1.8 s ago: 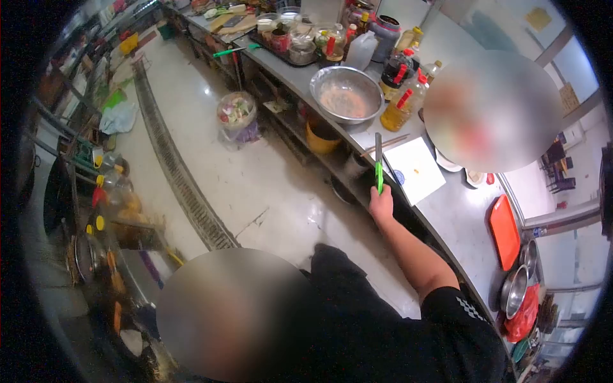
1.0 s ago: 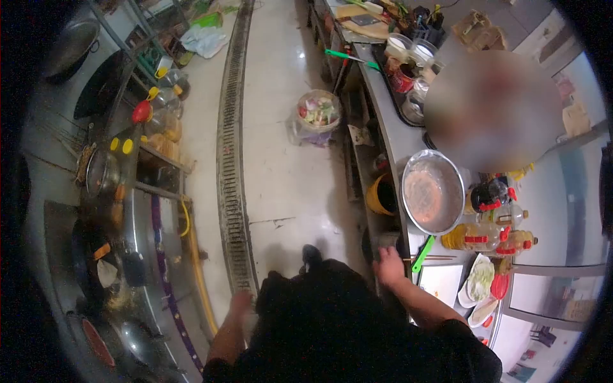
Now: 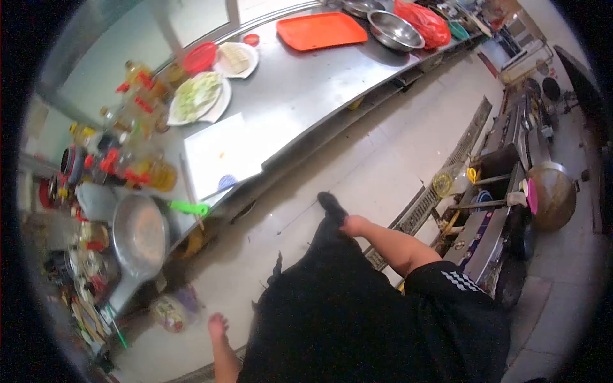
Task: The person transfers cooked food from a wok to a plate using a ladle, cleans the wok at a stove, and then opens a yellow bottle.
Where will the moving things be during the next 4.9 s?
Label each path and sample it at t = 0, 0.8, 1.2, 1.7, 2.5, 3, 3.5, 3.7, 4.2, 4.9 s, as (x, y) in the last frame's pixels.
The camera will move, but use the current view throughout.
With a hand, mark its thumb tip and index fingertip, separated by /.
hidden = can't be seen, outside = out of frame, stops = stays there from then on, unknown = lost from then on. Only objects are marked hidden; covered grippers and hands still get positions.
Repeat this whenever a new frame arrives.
yellow drink bottle: hidden hidden (361, 127) (317, 312) outside (424, 375) hidden hidden hidden hidden
left hand: (223, 316)/(223, 315) (345, 226)/(338, 231) (350, 239)/(335, 244) (341, 302)/(301, 316) (385, 374)/(353, 367) (427, 379)/outside unknown
right hand: (340, 229)/(347, 228) (368, 97)/(369, 93) (363, 134)/(362, 128) (329, 316)/(324, 303) (432, 376)/(424, 367) (500, 344)/(491, 380) (503, 347)/(499, 372) (501, 355)/outside (499, 364)/outside (502, 356)/outside

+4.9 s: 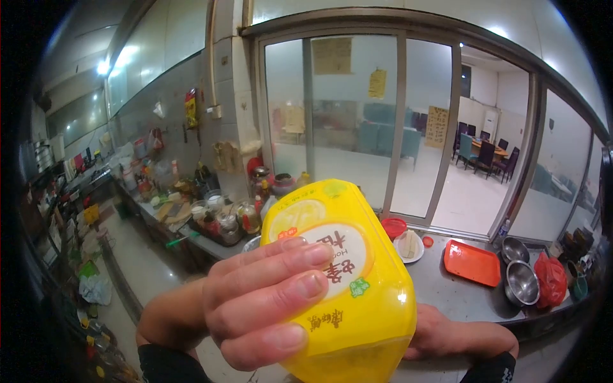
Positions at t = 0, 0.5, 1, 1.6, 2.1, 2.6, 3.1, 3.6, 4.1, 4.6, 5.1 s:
yellow drink bottle: (338, 284) (344, 293) (338, 303) (332, 310) (326, 318) (321, 318) (319, 309) (317, 301) (309, 301) (299, 346) (307, 364)
yellow bottle cap: hidden hidden hidden hidden hidden hidden hidden hidden hidden (371, 342) (319, 338)
left hand: (338, 301)/(294, 323) (344, 309)/(302, 338) (335, 321)/(286, 352) unknown
right hand: (383, 348)/(372, 327) (385, 352)/(374, 334) (386, 358)/(373, 341) (386, 361)/(374, 344) unknown

